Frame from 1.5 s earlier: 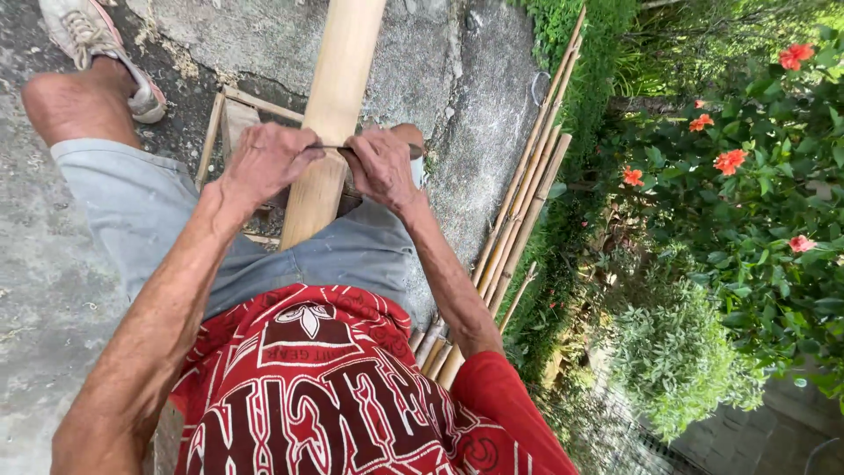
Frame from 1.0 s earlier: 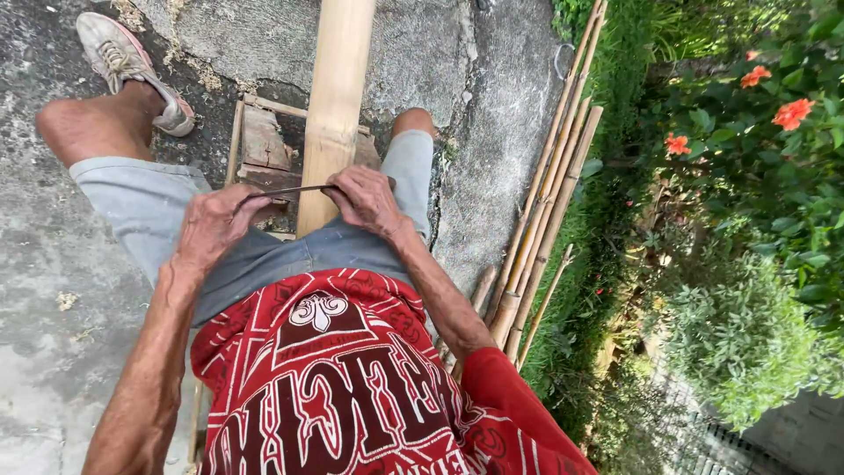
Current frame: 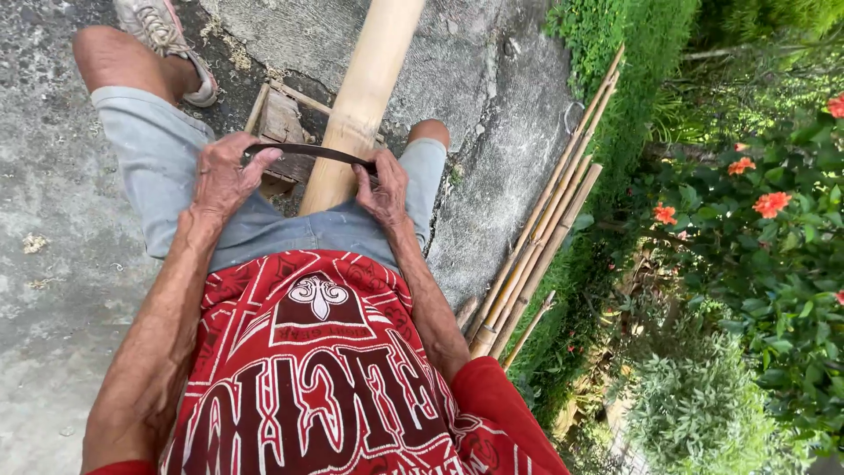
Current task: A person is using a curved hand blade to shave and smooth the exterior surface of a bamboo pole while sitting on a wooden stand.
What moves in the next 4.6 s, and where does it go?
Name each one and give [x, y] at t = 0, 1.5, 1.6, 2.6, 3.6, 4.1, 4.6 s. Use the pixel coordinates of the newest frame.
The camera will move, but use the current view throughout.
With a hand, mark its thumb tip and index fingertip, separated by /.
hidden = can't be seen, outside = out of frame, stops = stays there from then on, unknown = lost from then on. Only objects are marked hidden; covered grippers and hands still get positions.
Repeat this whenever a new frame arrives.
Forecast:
curved dark hand blade: [316, 150] [351, 79] [352, 77] [374, 65] [364, 87] [360, 106] [370, 97]
thick pale bamboo pole: [361, 100] [361, 100] [361, 100] [392, 56] [382, 87] [379, 98] [379, 98]
left hand: [277, 153]/[265, 144] [295, 199]/[298, 190] [337, 269]/[345, 260] [397, 134]/[351, 85] [373, 159]/[351, 123] [330, 101]/[323, 86] [342, 93]/[329, 87]
right hand: [358, 166]/[365, 163] [378, 120]/[388, 124] [379, 113]/[390, 119] [403, 91]/[411, 91] [393, 113]/[398, 105] [384, 120]/[392, 121] [390, 117]/[394, 111]

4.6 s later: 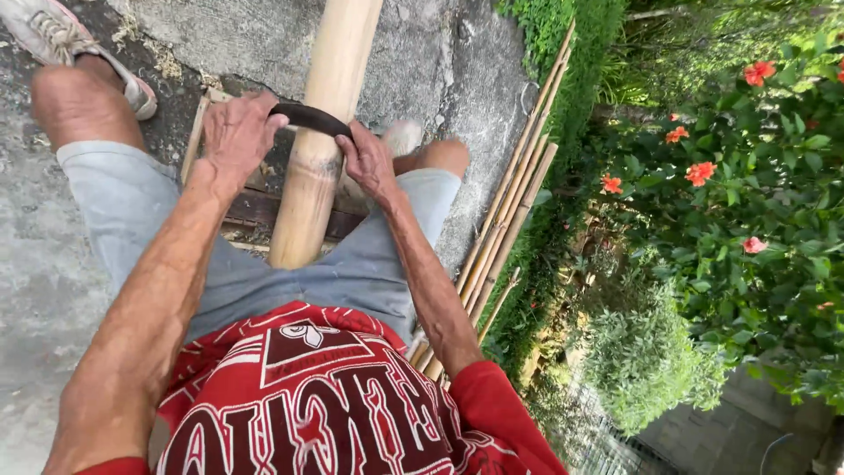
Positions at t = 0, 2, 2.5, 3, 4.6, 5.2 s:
curved dark hand blade: [314, 117] outside outside outside hidden [350, 8]
right hand: [339, 137]/[342, 129] outside unknown

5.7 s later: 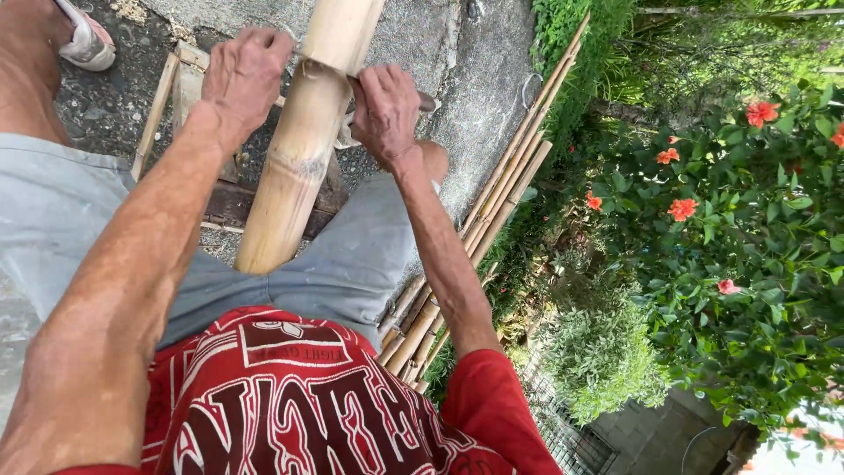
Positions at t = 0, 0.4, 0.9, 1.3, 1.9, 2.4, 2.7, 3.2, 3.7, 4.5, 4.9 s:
curved dark hand blade: [330, 69] [308, 145] [318, 119] [328, 97] [337, 65] [296, 169] [315, 121] [299, 181] [320, 122] [317, 133] [331, 82]
left hand: [258, 67]/[276, 51] [249, 143]/[255, 138] [282, 48]/[292, 40] [258, 92]/[271, 80] [267, 59]/[277, 57] [252, 161]/[249, 158] [271, 120]/[261, 117] [265, 175]/[258, 171] [281, 116]/[272, 111] [291, 134]/[274, 127] [283, 64]/[284, 70]
right hand: [358, 80]/[365, 90] [336, 153]/[342, 151] [377, 37]/[380, 32] [358, 108]/[360, 107] [364, 85]/[368, 80] [332, 176]/[331, 164] [343, 137]/[344, 127] [338, 188]/[334, 177] [354, 144]/[350, 129] [345, 150]/[348, 139] [359, 101]/[361, 96]

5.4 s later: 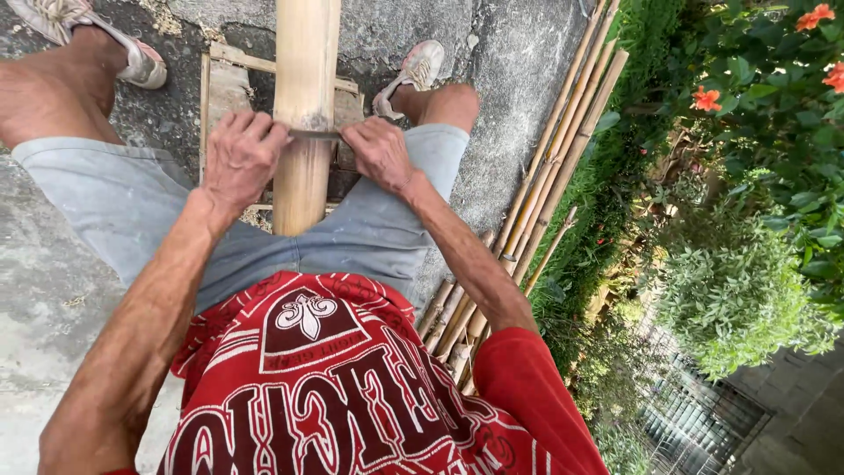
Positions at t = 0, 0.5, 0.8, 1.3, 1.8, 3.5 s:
curved dark hand blade: [315, 133] [312, 124] [311, 119] [306, 123] outside hidden
left hand: [288, 141]/[279, 134] [259, 9]/[259, 13] [280, 122]/[274, 118] [274, 129]/[264, 129] outside unknown
right hand: [358, 142]/[346, 132] [362, 14]/[351, 2] [358, 124]/[344, 114] [337, 128]/[336, 119] outside outside

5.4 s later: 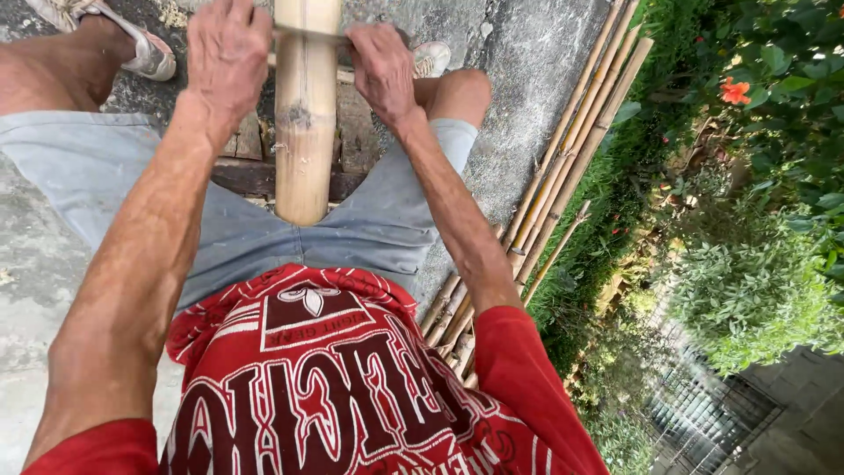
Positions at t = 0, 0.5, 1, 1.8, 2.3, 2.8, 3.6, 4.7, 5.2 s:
curved dark hand blade: [314, 36] [319, 81] [317, 20] [326, 60] [331, 82] [323, 23] [384, 27] outside [321, 9]
thick pale bamboo pole: [306, 103] [306, 103] [306, 103] [306, 103] [306, 103] [306, 103] [301, 100] [311, 85] [305, 122]
left hand: [252, 29]/[254, 16] [266, 83]/[264, 84] [253, 28]/[255, 21] unknown
right hand: [352, 38]/[349, 28] [362, 86]/[359, 76] [356, 29]/[355, 24] unknown

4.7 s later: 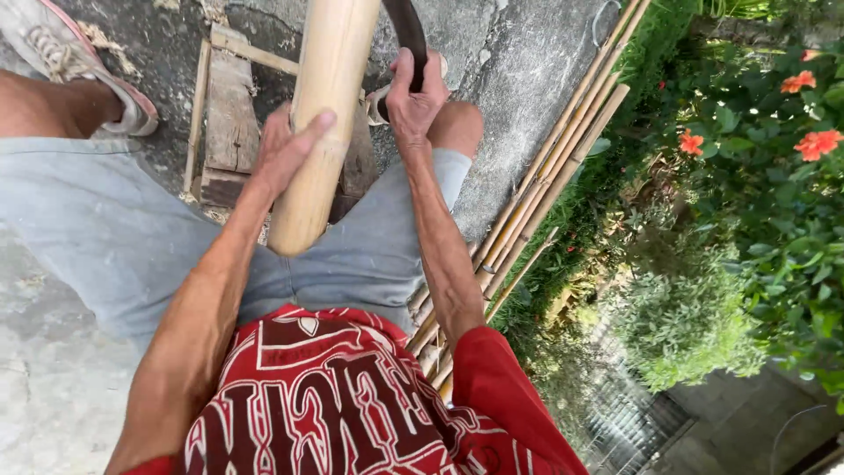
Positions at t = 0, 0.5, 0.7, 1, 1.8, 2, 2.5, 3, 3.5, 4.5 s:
curved dark hand blade: [406, 24] [342, 38] [335, 50] [327, 63] [335, 61] [328, 132] [340, 61] [342, 167] [345, 151] [350, 119]
thick pale bamboo pole: [324, 112] [320, 157] stops
right hand: [404, 45]/[402, 53] [371, 47]/[365, 36] [368, 36]/[362, 25] [362, 80]/[359, 75] [365, 72]/[365, 67] [358, 140]/[357, 133] [373, 74]/[373, 67] [373, 170]/[372, 162] [383, 12]/[390, 22] [382, 124]/[386, 119]

